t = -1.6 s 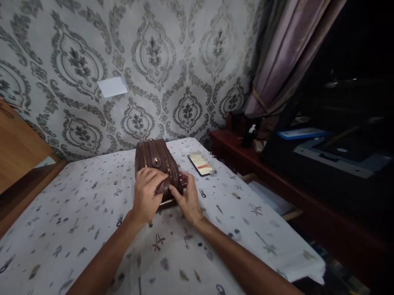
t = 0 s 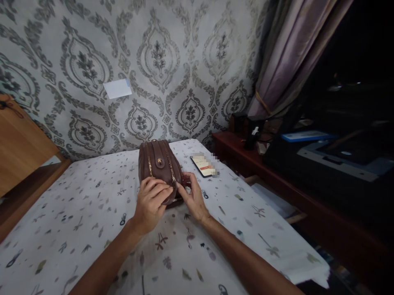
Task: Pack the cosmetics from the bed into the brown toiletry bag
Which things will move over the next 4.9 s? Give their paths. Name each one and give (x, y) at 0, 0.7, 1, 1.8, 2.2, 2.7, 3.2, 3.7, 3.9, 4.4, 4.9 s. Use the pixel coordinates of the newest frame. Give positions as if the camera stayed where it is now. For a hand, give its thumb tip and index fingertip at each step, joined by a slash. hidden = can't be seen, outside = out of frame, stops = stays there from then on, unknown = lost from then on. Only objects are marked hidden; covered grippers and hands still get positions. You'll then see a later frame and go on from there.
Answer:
left hand: (166, 192)/(175, 191) (144, 186)/(151, 179) (146, 191)/(155, 186) (149, 202)/(155, 201) (153, 203)/(157, 197) (170, 194)/(180, 188) (166, 193)/(175, 188) (168, 189)/(174, 186) (168, 189)/(174, 186) (168, 190)/(175, 188) (168, 193)/(177, 191)
right hand: (177, 182)/(180, 176) (167, 190)/(180, 171) (166, 190)/(179, 171) (165, 190)/(177, 171) (166, 191)/(178, 171) (178, 187)/(181, 171) (177, 185)/(179, 171) (176, 186)/(178, 171) (176, 185)/(178, 171) (178, 184)/(178, 171) (178, 182)/(179, 171)

